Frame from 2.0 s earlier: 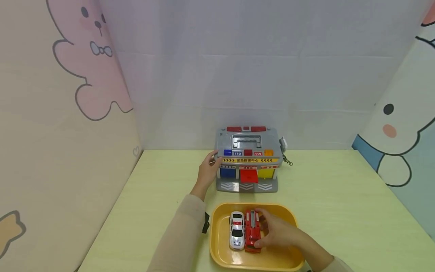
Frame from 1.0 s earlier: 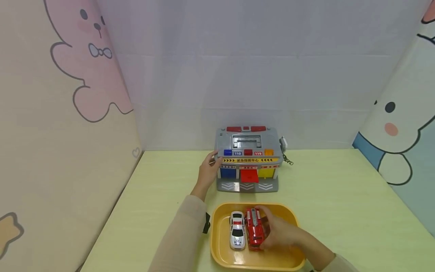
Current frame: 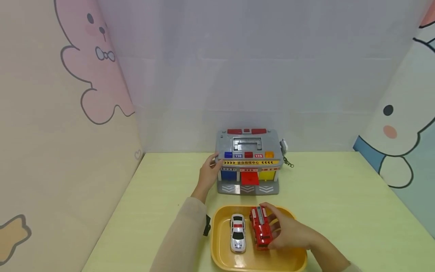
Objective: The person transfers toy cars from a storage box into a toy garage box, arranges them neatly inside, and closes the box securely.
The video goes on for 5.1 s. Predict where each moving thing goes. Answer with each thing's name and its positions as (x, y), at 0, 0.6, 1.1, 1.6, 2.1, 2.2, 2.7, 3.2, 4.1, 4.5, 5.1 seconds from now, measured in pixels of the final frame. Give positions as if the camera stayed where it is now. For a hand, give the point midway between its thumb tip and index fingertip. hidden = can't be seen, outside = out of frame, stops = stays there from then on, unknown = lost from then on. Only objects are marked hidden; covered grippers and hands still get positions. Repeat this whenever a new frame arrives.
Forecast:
red toy fire truck: (261, 226) (266, 218) (269, 209) (271, 200) (271, 196) (271, 195) (270, 191) (274, 188) (278, 188) (274, 188) (268, 188)
right hand: (262, 225) (268, 215) (271, 205) (273, 197) (272, 192) (272, 191) (272, 188) (274, 186) (279, 185) (276, 185) (269, 186)

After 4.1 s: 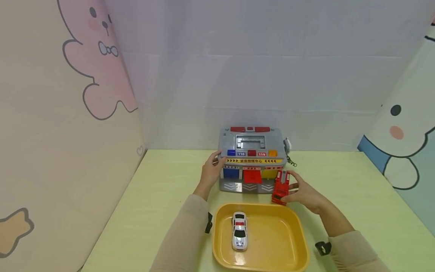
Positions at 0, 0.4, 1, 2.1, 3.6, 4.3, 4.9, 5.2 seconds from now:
red toy fire truck: (281, 187) (277, 187) (271, 187) (259, 189) (252, 192) (250, 188) hidden hidden
right hand: (282, 184) (278, 184) (271, 185) (261, 186) (255, 186) stops

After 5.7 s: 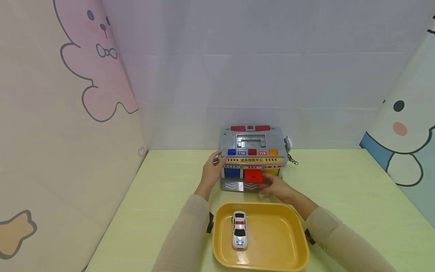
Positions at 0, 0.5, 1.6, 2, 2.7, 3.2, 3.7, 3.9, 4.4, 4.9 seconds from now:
right hand: (257, 184) (260, 180) (261, 170) (259, 170) stops

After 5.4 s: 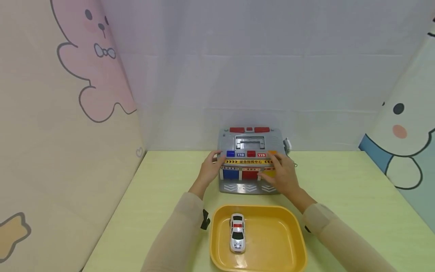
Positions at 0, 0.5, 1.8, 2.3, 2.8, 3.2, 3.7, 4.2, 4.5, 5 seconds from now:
left hand: (223, 152) (224, 152) (224, 151) (224, 151) (225, 152) (225, 152) (223, 152) (219, 158) (215, 161) (215, 163)
right hand: (262, 165) (267, 162) (278, 153) stops

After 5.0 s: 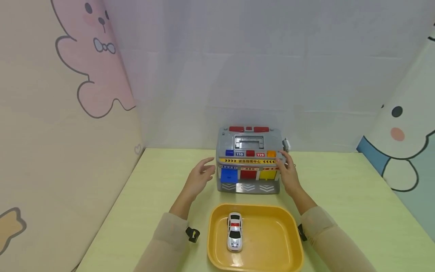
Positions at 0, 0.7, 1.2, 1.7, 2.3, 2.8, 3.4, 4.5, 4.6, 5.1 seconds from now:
left hand: (213, 162) (216, 165) (219, 169) (224, 181) (227, 192) (230, 202) (233, 215) (234, 230) stops

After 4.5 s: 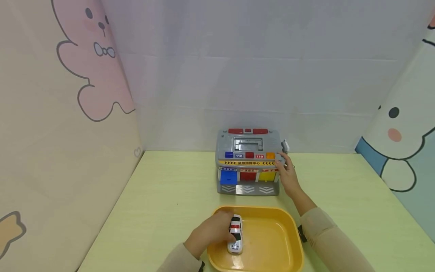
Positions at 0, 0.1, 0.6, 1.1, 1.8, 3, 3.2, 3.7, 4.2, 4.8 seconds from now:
white toy police car: (235, 233) (235, 233) (235, 235) (237, 237) (239, 236) (241, 230) (240, 226) (236, 218) (231, 209) (228, 201)
left hand: (234, 232) (235, 231) (234, 230) (237, 230) (239, 230) (241, 223) (239, 220) (233, 210) (229, 202) (225, 194)

